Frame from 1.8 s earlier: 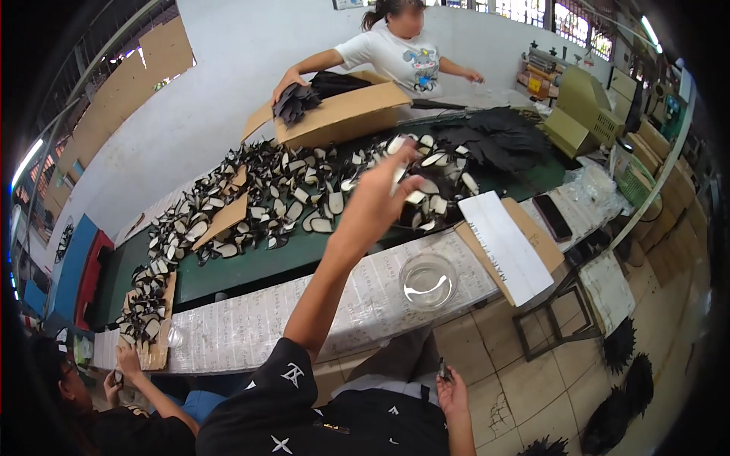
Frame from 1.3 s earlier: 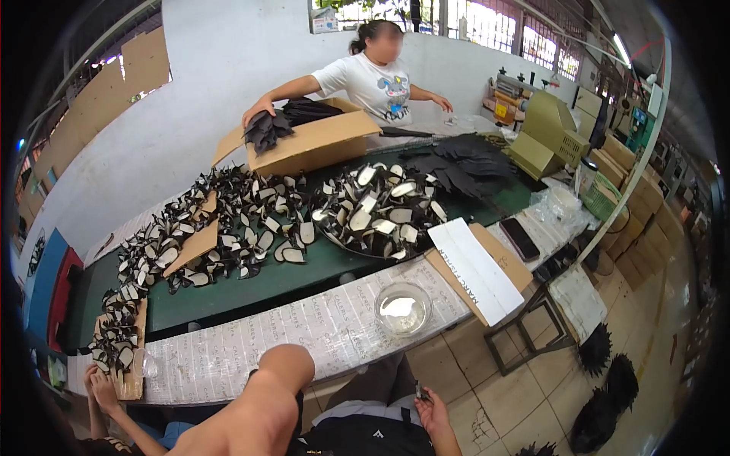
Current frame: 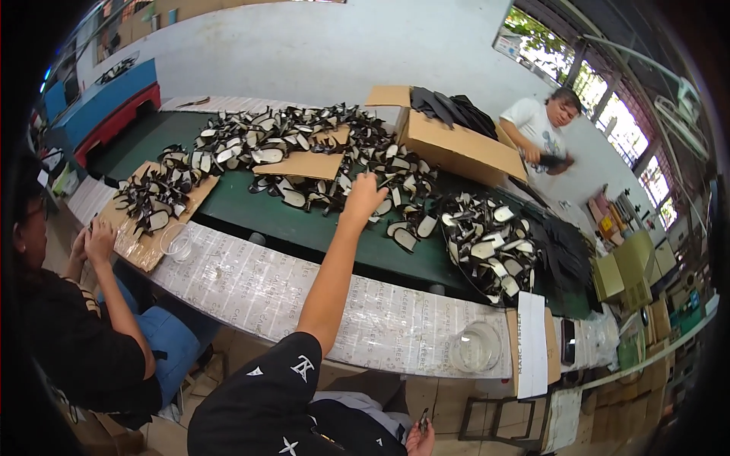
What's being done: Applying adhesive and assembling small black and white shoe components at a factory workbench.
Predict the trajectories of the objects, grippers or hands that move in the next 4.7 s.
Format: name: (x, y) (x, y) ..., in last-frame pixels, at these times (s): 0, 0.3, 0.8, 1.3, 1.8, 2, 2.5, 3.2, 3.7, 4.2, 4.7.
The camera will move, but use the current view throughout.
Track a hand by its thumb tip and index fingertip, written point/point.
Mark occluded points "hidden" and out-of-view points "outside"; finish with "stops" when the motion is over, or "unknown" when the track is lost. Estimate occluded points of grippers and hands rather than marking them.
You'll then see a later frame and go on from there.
small grey adhesive applicator: (424, 422) (422, 419) hidden hidden hidden (417, 411) (421, 415) (419, 415) (417, 414) (455, 425) (491, 373)
left hand: (387, 189)/(374, 177) (402, 178)/(395, 170) (378, 132)/(367, 124) (368, 131)/(364, 124) (374, 152)/(368, 148) (380, 165)/(376, 162) (404, 162)/(397, 159) (434, 176)/(429, 163) (413, 183)/(406, 180) (402, 184)/(405, 183) (395, 253)/(404, 259)
right hand: (428, 425)/(424, 420) (424, 425)/(419, 420) (412, 408)/(410, 406) (397, 435)/(390, 436) (413, 419)/(406, 415) (420, 418)/(415, 413) (424, 422)/(421, 420) (410, 421)/(402, 416) (422, 420)/(419, 414) (462, 438)/(463, 429) (504, 381)/(511, 371)

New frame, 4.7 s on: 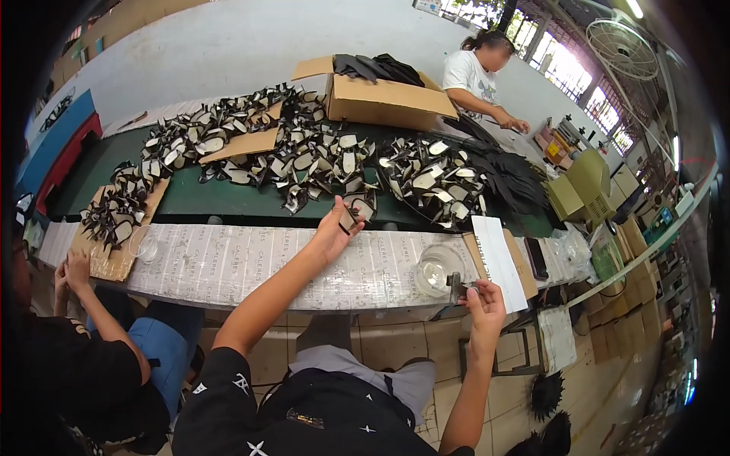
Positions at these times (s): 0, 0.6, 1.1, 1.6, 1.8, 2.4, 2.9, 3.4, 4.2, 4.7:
small grey adhesive applicator: (459, 287) (485, 287) (454, 300) (466, 280) (459, 267) (443, 269) (474, 278) (474, 283) (476, 291) (537, 314)
black and white shoe heel: (349, 220) (363, 225) (348, 217) (373, 219) (379, 219) (379, 225) (378, 225) (376, 225) (376, 224) (383, 227)
left hand: (339, 199)/(349, 205) (354, 206)/(382, 212) (340, 195)/(361, 206) (359, 209)/(368, 216) (364, 210)/(373, 218) (366, 213)/(374, 222) (366, 214)/(374, 222) (365, 214)/(374, 222) (366, 212)/(372, 222) (382, 222)/(382, 227)
right hand: (473, 292)/(478, 282) (497, 290)/(499, 286) (470, 308)/(471, 301) (477, 293)/(479, 285) (468, 277)/(472, 269) (454, 274)/(454, 266) (491, 273)/(489, 269) (493, 278)/(490, 275) (486, 299)/(488, 290) (540, 325)/(547, 317)

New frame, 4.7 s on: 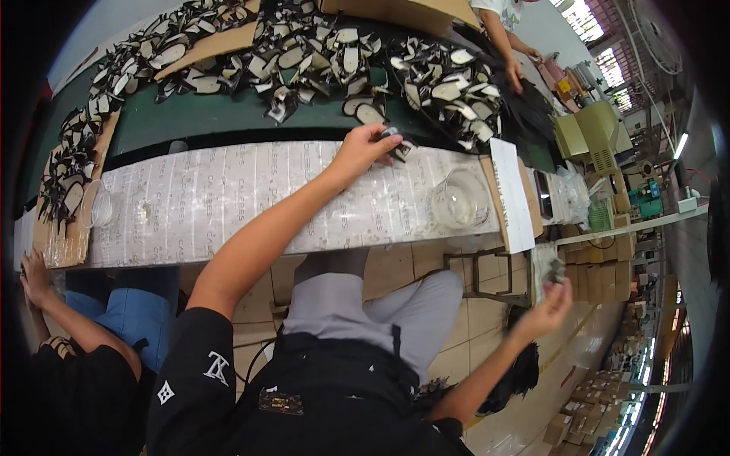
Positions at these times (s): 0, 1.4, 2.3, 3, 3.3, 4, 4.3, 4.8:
small grey adhesive applicator: (554, 272) (447, 365) (444, 327) (447, 303) (454, 298) (467, 318) (460, 315) (479, 325)
black and white shoe heel: (397, 145) (412, 312) (424, 305) (422, 293) (423, 294) (430, 304) (431, 307) (431, 311)
left hand: (398, 139)/(395, 145) (394, 306)/(399, 300) (416, 302)/(418, 294) (417, 296)/(415, 283) (419, 298)/(417, 285) (421, 301)/(420, 294) (427, 310)/(424, 299) (423, 307)/(422, 300)
right hand: (556, 286)/(563, 278) (466, 376)/(470, 359) (456, 335)/(461, 319) (452, 317)/(461, 302) (455, 315)/(465, 300) (474, 326)/(483, 313) (463, 327)/(473, 313) (488, 332)/(495, 320)

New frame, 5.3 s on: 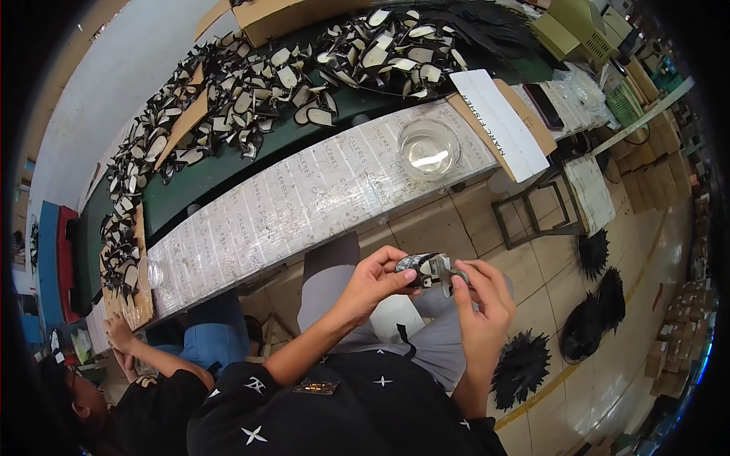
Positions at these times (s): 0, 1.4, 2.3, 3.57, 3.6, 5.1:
small grey adhesive applicator: (448, 274) (448, 278) (463, 292) (464, 279) (464, 279) (476, 294)
black and white shoe heel: (419, 269) (418, 263) (392, 274) (479, 81) (479, 81) (468, 61)
left hand: (410, 271)/(412, 263) (403, 261)/(406, 260) (400, 280)/(429, 264) (288, 104)/(278, 92) (299, 98)/(290, 85) (453, 72)/(458, 56)
right hand: (457, 280)/(462, 263) (456, 284)/(461, 268) (480, 291)/(475, 286) (479, 281)/(475, 277) (479, 281)/(475, 276) (491, 296)/(489, 291)

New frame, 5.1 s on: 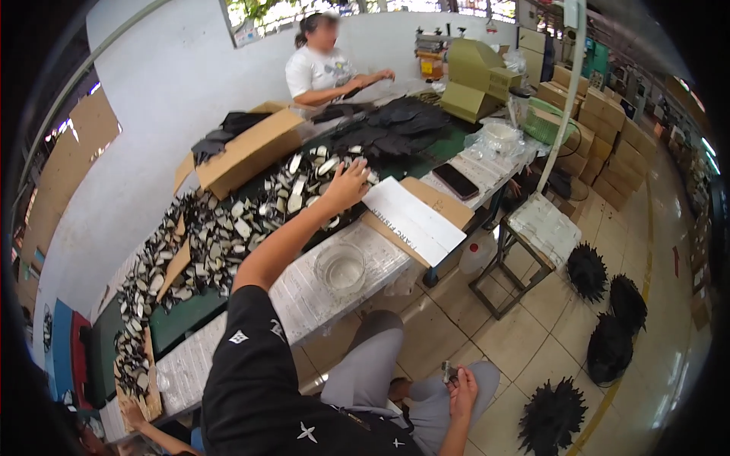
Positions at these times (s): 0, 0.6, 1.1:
small grey adhesive applicator: (449, 373) (372, 252) (366, 246)
left hand: (364, 189)/(365, 173) (254, 305)/(251, 300) (296, 241)/(290, 244)
right hand: (463, 371)/(461, 367) (386, 247)/(386, 244) (386, 159)/(387, 158)

